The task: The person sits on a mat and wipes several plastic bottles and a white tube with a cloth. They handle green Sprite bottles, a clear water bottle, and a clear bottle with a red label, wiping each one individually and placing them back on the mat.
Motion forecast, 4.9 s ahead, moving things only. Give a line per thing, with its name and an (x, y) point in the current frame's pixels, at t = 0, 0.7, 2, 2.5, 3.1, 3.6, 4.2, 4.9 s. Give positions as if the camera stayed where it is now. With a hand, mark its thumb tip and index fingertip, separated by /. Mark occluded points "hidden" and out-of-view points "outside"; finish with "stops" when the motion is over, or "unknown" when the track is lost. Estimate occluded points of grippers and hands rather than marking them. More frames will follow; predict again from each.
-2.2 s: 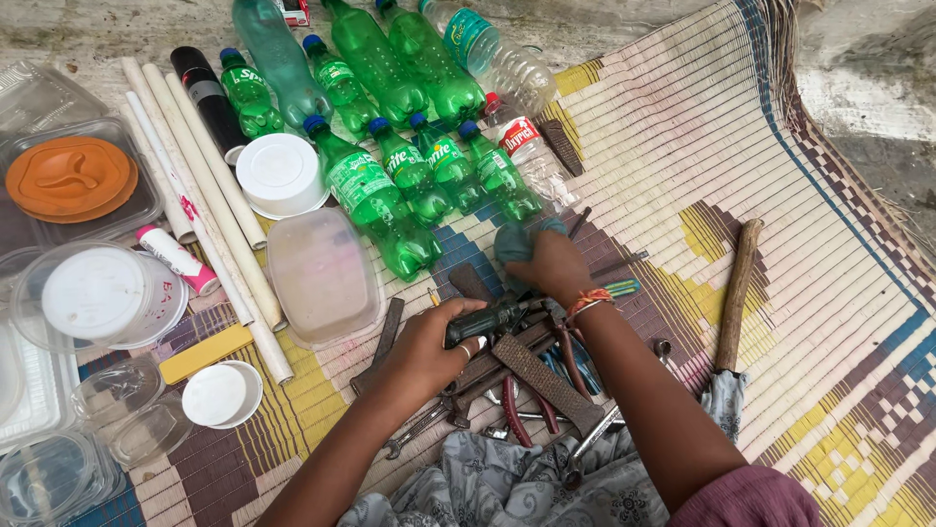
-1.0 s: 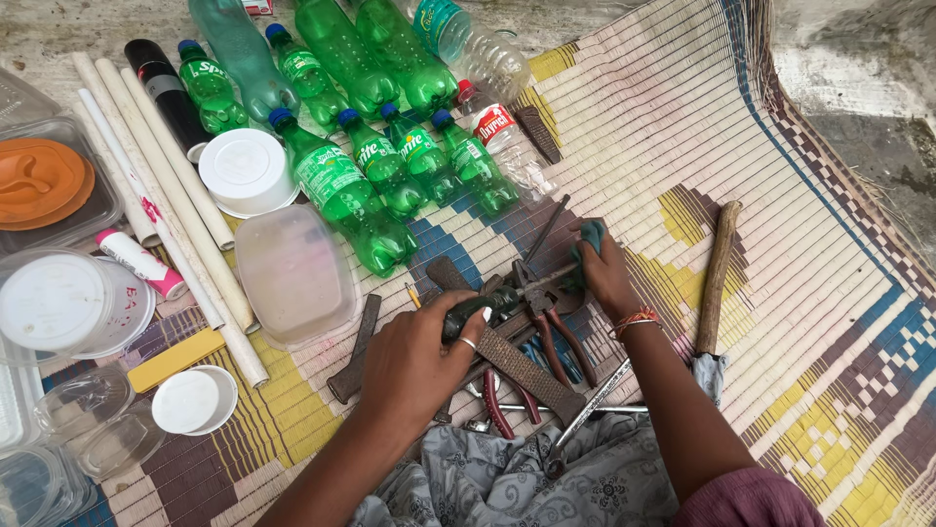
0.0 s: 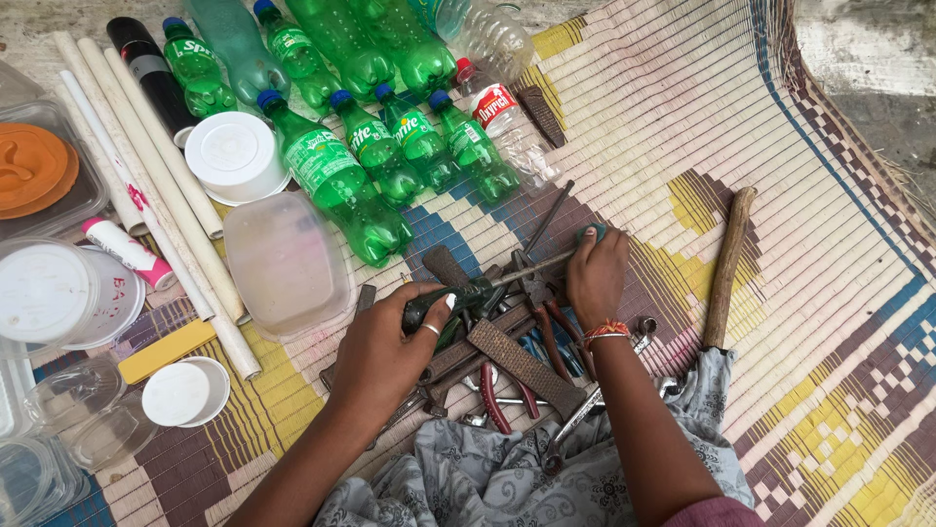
teal cloth: (591, 234) (604, 237) (661, 217) (648, 217) (628, 228) (637, 229) (545, 271) (685, 236)
long screwdriver with thick dark green handle: (500, 280) (477, 268) (479, 265) (482, 268) (489, 274) (492, 277) (520, 283) (526, 289)
left hand: (443, 309)/(439, 295) (401, 265)/(401, 301) (392, 278)/(388, 306) (396, 280)/(401, 306) (407, 285)/(407, 312) (412, 290)/(403, 317) (499, 299)/(488, 298) (437, 305)/(449, 327)
right hand: (592, 228)/(597, 236) (616, 222)/(623, 221) (706, 214)/(676, 194) (685, 201)/(659, 199) (664, 207)/(640, 205) (672, 213)/(652, 210) (582, 244)/(552, 247) (719, 210)/(706, 217)

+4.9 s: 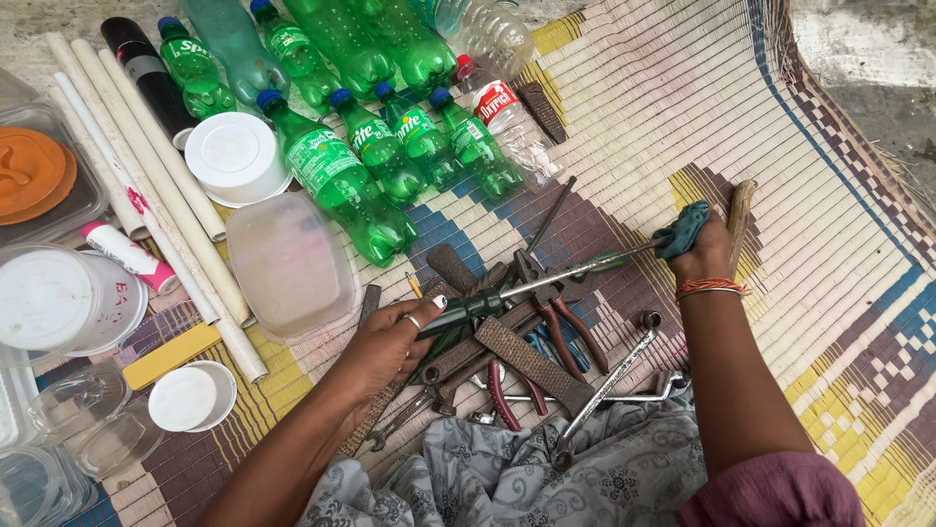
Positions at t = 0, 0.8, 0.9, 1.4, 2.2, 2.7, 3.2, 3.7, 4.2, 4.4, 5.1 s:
teal cloth: (680, 230) (633, 215) (654, 213) (675, 225) (542, 256) (527, 254) (590, 240) (620, 237) (642, 177) (621, 155) (791, 21)
long screwdriver with thick dark green handle: (524, 288) (559, 278) (558, 280) (532, 286) (521, 258) (513, 244) (510, 229) (546, 238) (563, 186) (594, 169) (698, 113)
left hand: (434, 307)/(447, 329) (514, 318)/(507, 320) (505, 314)/(501, 321) (457, 307)/(460, 323) (533, 270)/(510, 245) (471, 269)/(459, 247) (440, 254)/(433, 237) (513, 270)/(502, 231) (596, 179)/(562, 128) (638, 196)/(639, 167) (672, 162)/(657, 126)
right hand: (713, 202)/(700, 210) (669, 193)/(643, 193) (685, 191)/(665, 192) (715, 218)/(689, 214) (588, 234)/(539, 238) (546, 208)/(525, 226) (609, 193)/(603, 206) (682, 180)/(625, 193) (589, 158)/(610, 110) (631, 165)/(622, 111) outside/(709, 61)

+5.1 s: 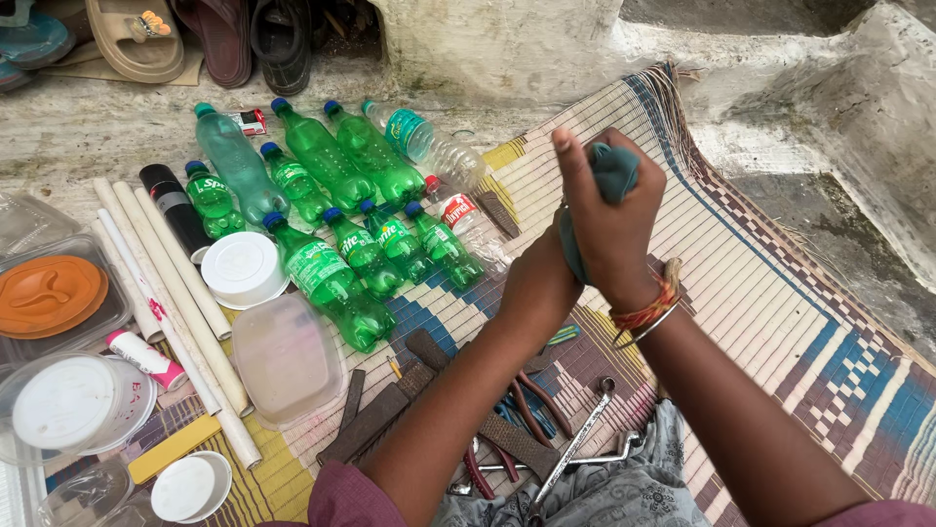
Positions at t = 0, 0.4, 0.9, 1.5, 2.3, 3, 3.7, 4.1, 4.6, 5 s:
teal cloth: (608, 176) (637, 219) (639, 208) (598, 253) (567, 289) (601, 187) (567, 322) stops
long screwdriver with thick dark green handle: (587, 223) (629, 197) (633, 191) (602, 205) (565, 222) (587, 239) (607, 254) (625, 292) (577, 222) (522, 192)
left hand: (586, 255)/(571, 226) (607, 261)/(589, 262) (591, 261)/(580, 234) (680, 190)/(662, 159) (615, 217)/(607, 203) (642, 253)/(625, 233) (642, 270)/(664, 246) (687, 359)/(736, 291) (551, 329)/(553, 267) (483, 281)/(483, 240)
right hand: (562, 136)/(583, 188) (614, 127)/(617, 218) (571, 173)/(600, 204) (581, 244)/(625, 208) (520, 256)/(530, 241) (549, 155)/(601, 205) (618, 266)/(625, 267) (633, 266)/(609, 292) (587, 236)/(585, 231) (546, 218)/(538, 202)

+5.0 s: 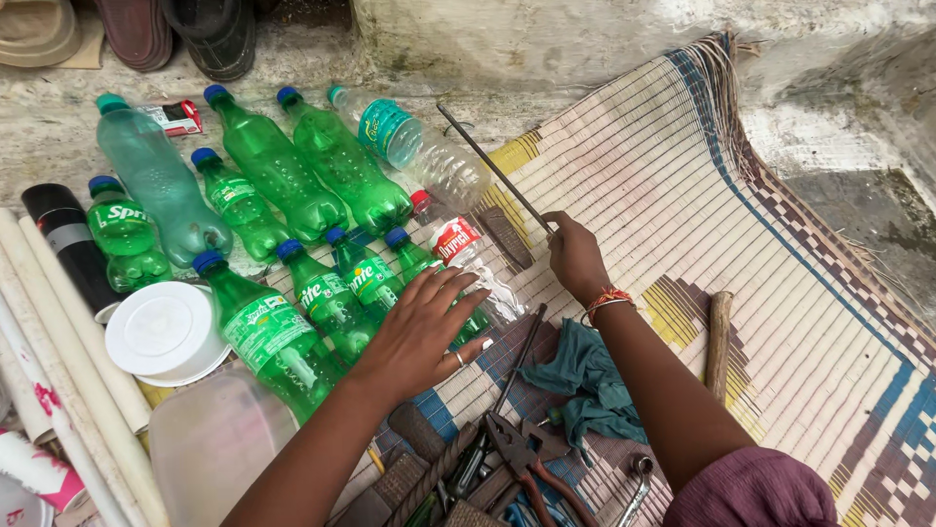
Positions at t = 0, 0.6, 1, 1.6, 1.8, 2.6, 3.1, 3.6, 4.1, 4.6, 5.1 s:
teal cloth: (588, 381) (588, 381) (588, 381) (588, 381) (588, 381) (575, 406) (572, 433) (573, 375) (634, 353) (523, 408) (593, 356)
long screwdriver with thick dark green handle: (526, 206) (487, 194) (513, 222) stops
thin dark screwdriver with slim handle: (512, 375) (512, 375) (512, 375) (532, 379) (551, 385) (546, 415) (581, 425) (574, 431) (565, 462) (542, 435) (570, 463)
left hand: (486, 343)/(485, 290) (487, 337)/(486, 285) (480, 356)/(481, 304) (482, 448)/(469, 422) (483, 463)/(476, 424) (486, 467)/(470, 461) (532, 483)/(518, 467) (547, 475)/(554, 488) (506, 518)/outside (522, 481)/(508, 480) (535, 497)/(540, 517)
right hand: (555, 240)/(546, 220) (519, 222)/(511, 207) (534, 281)/(549, 297) (551, 337)/(541, 348) (570, 345)/(555, 354) (580, 404)/(576, 378) (615, 398)/(576, 392) (589, 347)/(585, 348) (653, 342)/(657, 321) (551, 395)/(566, 384) (610, 334)/(599, 333)

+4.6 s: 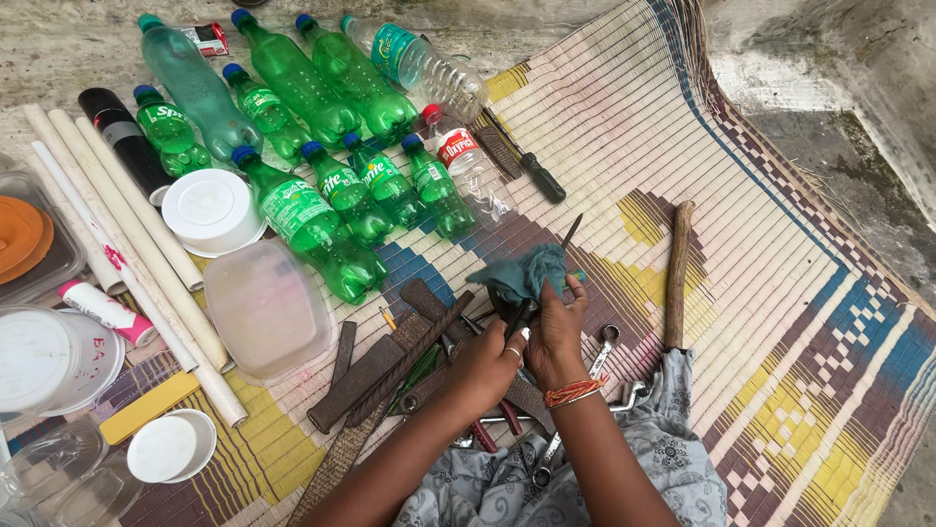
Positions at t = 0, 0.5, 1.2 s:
teal cloth: (524, 277) (584, 258) (601, 242)
thin dark screwdriver with slim handle: (540, 284) (562, 308) (526, 308)
left hand: (522, 335)/(510, 341) (533, 350)/(536, 369) (483, 342)/(501, 356)
right hand: (547, 275)/(560, 271) (600, 246)/(590, 244) (602, 221)/(603, 223)

